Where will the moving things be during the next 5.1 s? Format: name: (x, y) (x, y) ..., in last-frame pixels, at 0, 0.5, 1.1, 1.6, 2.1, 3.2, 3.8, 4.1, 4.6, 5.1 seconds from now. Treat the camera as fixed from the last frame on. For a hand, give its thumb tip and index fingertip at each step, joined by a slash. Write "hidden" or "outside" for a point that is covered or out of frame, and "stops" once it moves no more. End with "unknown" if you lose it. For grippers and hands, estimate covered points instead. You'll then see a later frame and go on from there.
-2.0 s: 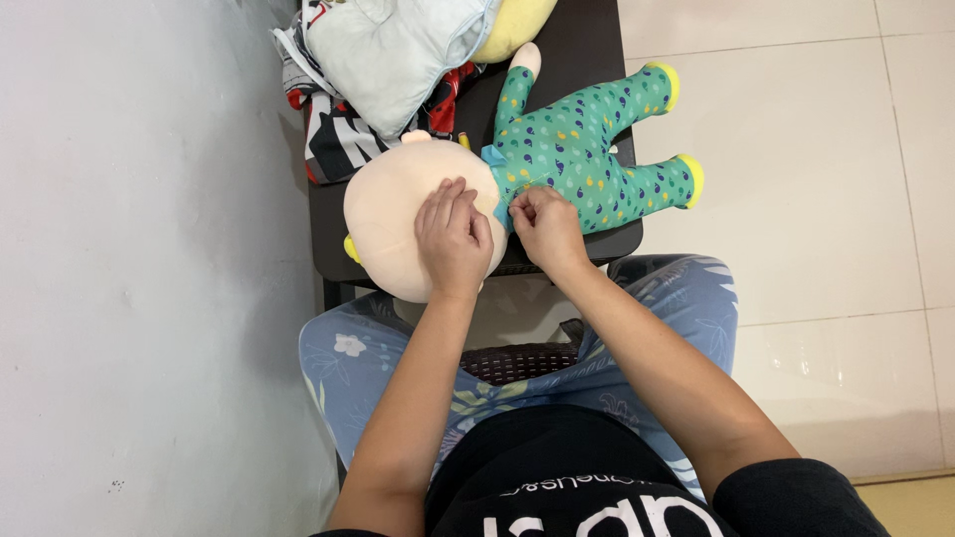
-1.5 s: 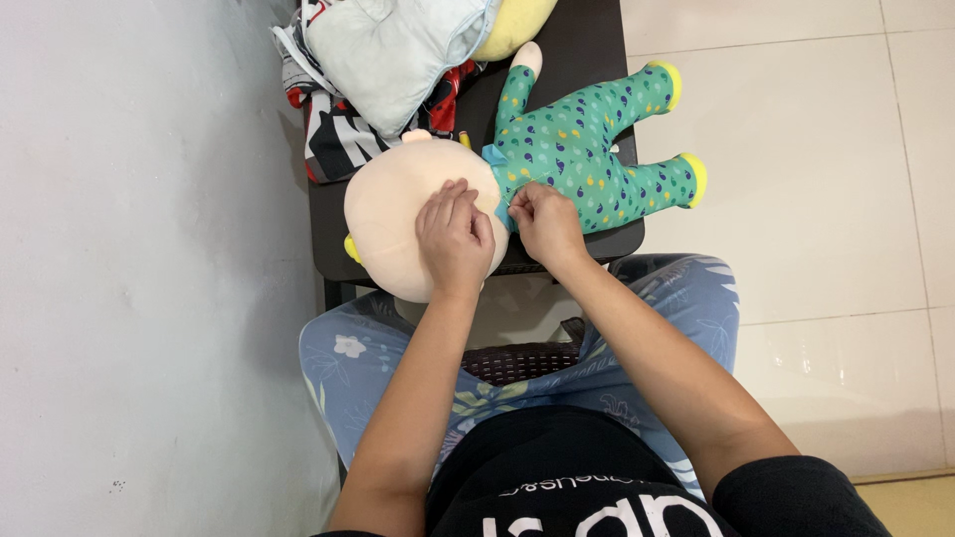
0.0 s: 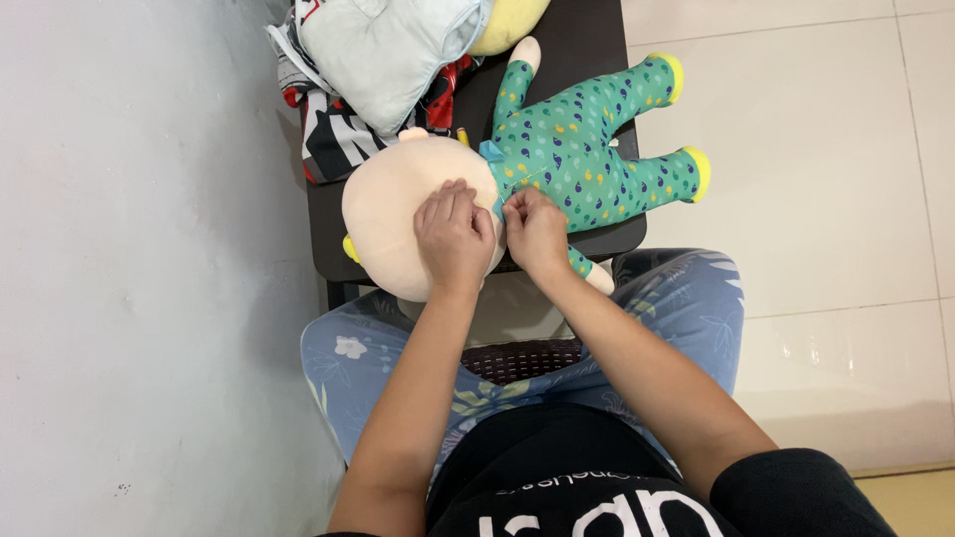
sewing needle with thread: (503, 209) (503, 207) (499, 198) hidden hidden (495, 187) (491, 185) (486, 175) (499, 189) (499, 181)
left hand: (472, 208)/(472, 195) (473, 209)/(473, 198) (475, 210)/(473, 195) (493, 190)/(488, 186) (491, 180)/(485, 181) (491, 195)/(488, 192) (484, 188)/(487, 189) (479, 176)/(482, 174) (490, 196)/(496, 188) (494, 184)/(502, 169)
right hand: (508, 207)/(514, 207) (508, 207)/(513, 209) (505, 196)/(511, 196) (501, 192)/(508, 194) (507, 223)/(508, 207) (537, 219)/(537, 208) (542, 211)/(541, 194) (545, 170)/(554, 168) (516, 157)/(520, 164) (497, 203)/(499, 205)

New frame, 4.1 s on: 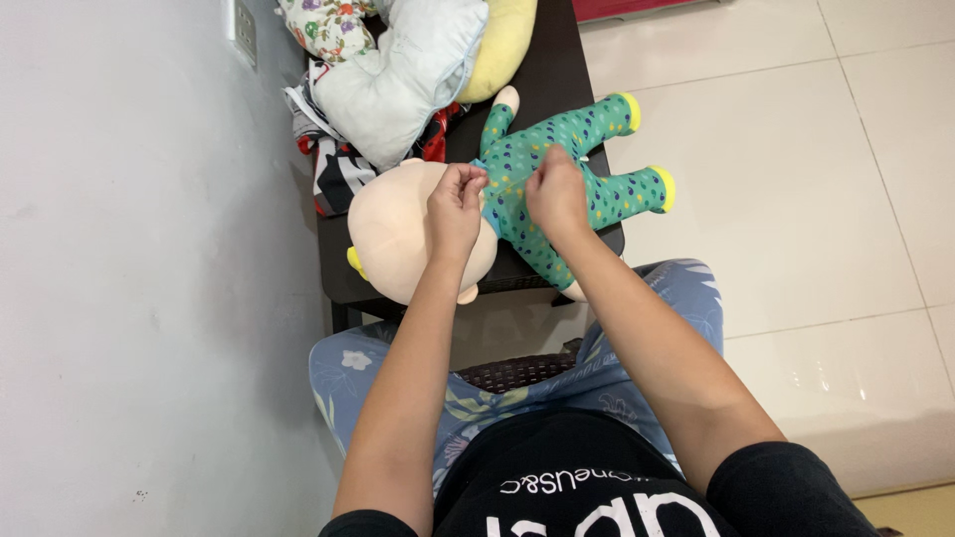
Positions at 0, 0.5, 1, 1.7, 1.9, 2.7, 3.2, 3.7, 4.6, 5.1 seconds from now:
sewing needle with thread: (486, 176) (499, 189) (499, 185) (469, 155) (457, 126) (441, 102) (514, 158) (501, 209) stops
left hand: (481, 177)/(483, 176) (492, 195)/(496, 189) (494, 187)/(500, 175) (465, 156)/(468, 153) (453, 124)/(455, 123) (435, 107)/(438, 104) (509, 157)/(508, 154) (481, 203)/(470, 194) stops
right hand: (537, 173)/(545, 170) (512, 163)/(516, 170) (497, 202)/(500, 204) (492, 227)/(497, 223) (499, 213)/(504, 203) (485, 146)/(486, 156) (514, 171)/(522, 174) (504, 210)/(509, 206) stops

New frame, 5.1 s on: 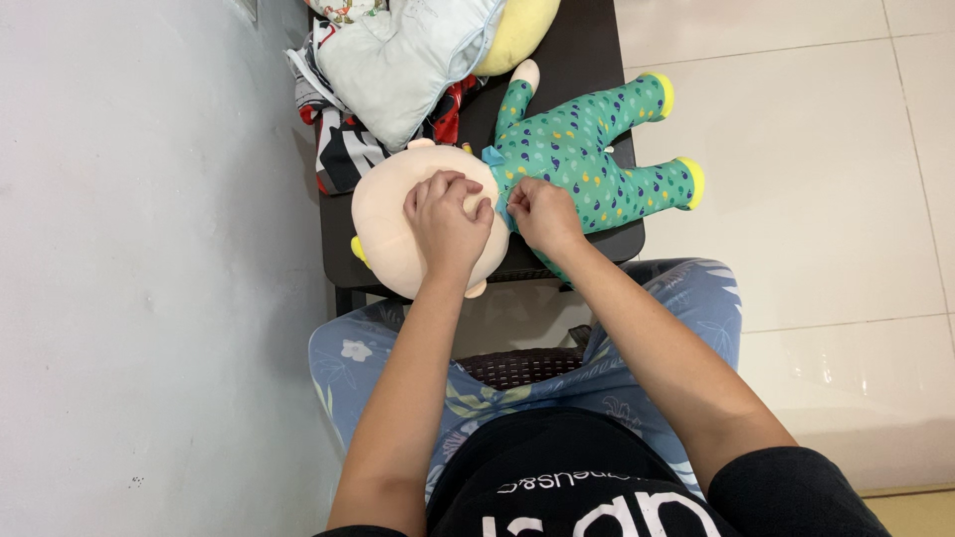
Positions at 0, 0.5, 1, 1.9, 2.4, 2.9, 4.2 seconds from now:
sewing needle with thread: (509, 206) (508, 204) (503, 202) (504, 204) (499, 198) (494, 191) hidden
right hand: (512, 210)/(518, 205) (512, 206)/(517, 202) (507, 200)/(511, 197) (510, 202)/(519, 195) (509, 203)/(520, 187) (530, 217)/(535, 212) (507, 171)/(501, 163)

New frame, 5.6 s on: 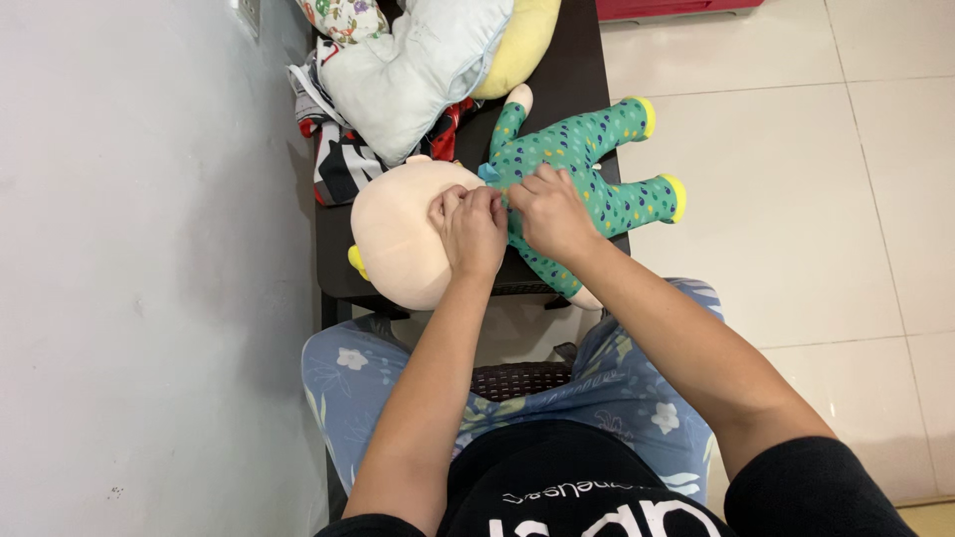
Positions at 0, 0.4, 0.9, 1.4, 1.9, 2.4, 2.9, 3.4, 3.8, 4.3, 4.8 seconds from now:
sewing needle with thread: hidden hidden hidden hidden (505, 193) (508, 192) (492, 171) (521, 125) (538, 107) (552, 109) (582, 109)
left hand: (498, 202)/(495, 198) (498, 208)/(495, 204) (500, 204)/(494, 208) (496, 199)/(495, 188) (502, 199)/(501, 198) (506, 197)/(501, 202) (491, 172)/(491, 177) (526, 115)/(519, 109) (490, 191)/(490, 179) (489, 204)/(488, 206) (480, 202)/(481, 205)
right hand: (523, 208)/(518, 204) (513, 181)/(509, 175) (509, 200)/(504, 196) (535, 196)/(528, 194) (509, 228)/(509, 224) (508, 229)/(507, 224) (511, 250)/(517, 241) (513, 138)/(506, 137) (535, 112)/(533, 119) (552, 111)/(548, 119) (575, 112)/(571, 118)

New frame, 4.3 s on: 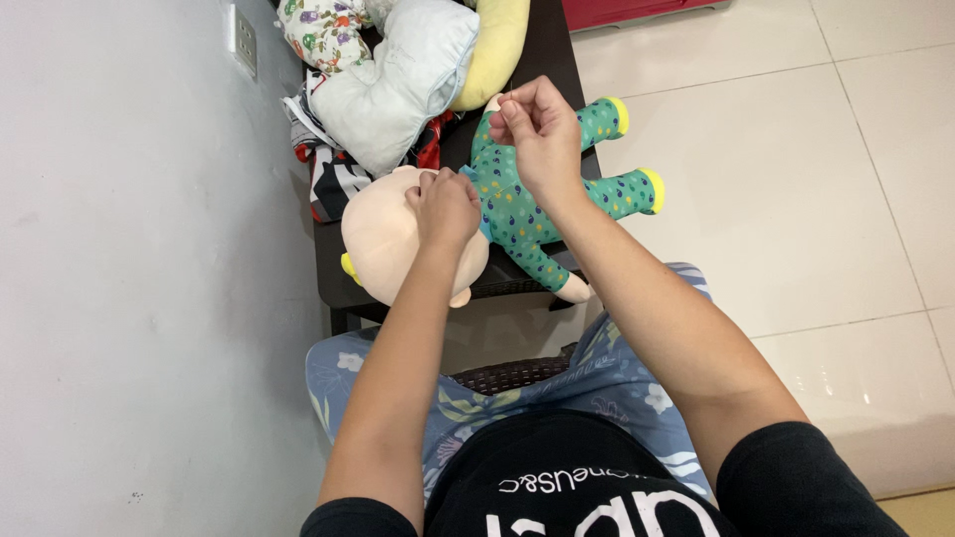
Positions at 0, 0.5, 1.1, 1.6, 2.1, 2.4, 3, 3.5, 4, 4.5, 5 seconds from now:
sewing needle with thread: (506, 97) (533, 94) (538, 87) (527, 90) (527, 93) (534, 101) (496, 221) stops
left hand: (471, 198)/(470, 200) (466, 199)/(466, 201) (467, 203)/(461, 199) (463, 208)/(457, 201) (465, 212)/(460, 204) (458, 204)/(461, 199) (487, 226)/(470, 204) stops
right hand: (506, 99)/(503, 106) (527, 97)/(524, 103) (532, 90)/(527, 95) (521, 94)/(517, 98) (521, 94)/(519, 98) (531, 107)/(527, 110) (500, 218)/(499, 213) (495, 228)/(498, 231) stops

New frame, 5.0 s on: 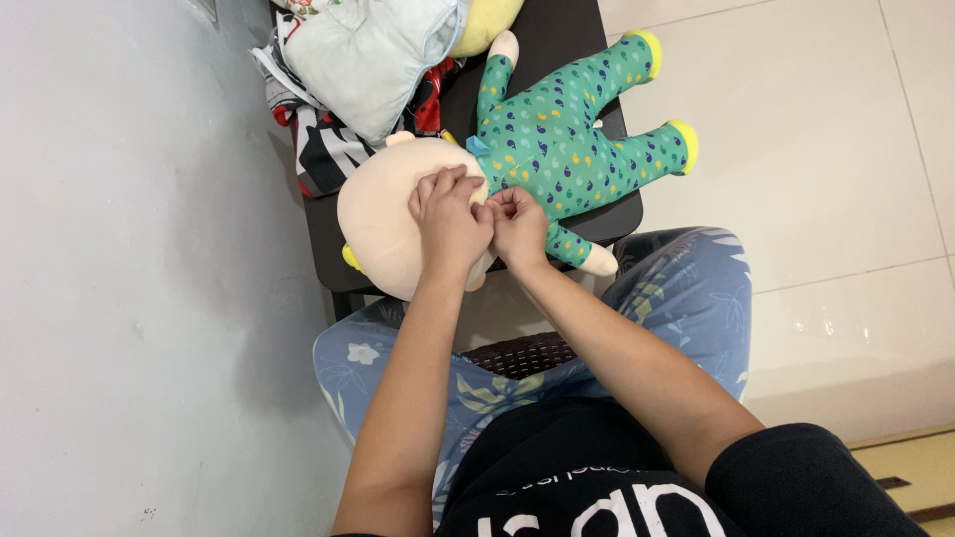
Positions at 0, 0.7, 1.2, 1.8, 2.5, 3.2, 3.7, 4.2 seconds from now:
sewing needle with thread: (491, 204) (492, 200) (494, 202) (495, 201) (493, 194) (491, 187) (473, 168) (438, 130)
left hand: (478, 209)/(480, 183) (490, 203)/(485, 187) (485, 206)/(483, 187) (487, 205)/(485, 187) (480, 205)/(483, 187) (483, 183)/(478, 181) (472, 171)/(467, 174) (435, 129)/(436, 132)
right hand: (490, 202)/(494, 204) (494, 197)/(499, 200) (495, 200)/(499, 202) (496, 200)/(500, 202) (498, 197)/(503, 181) (493, 188)/(508, 180) (528, 163)/(517, 197) (501, 206)/(504, 187)

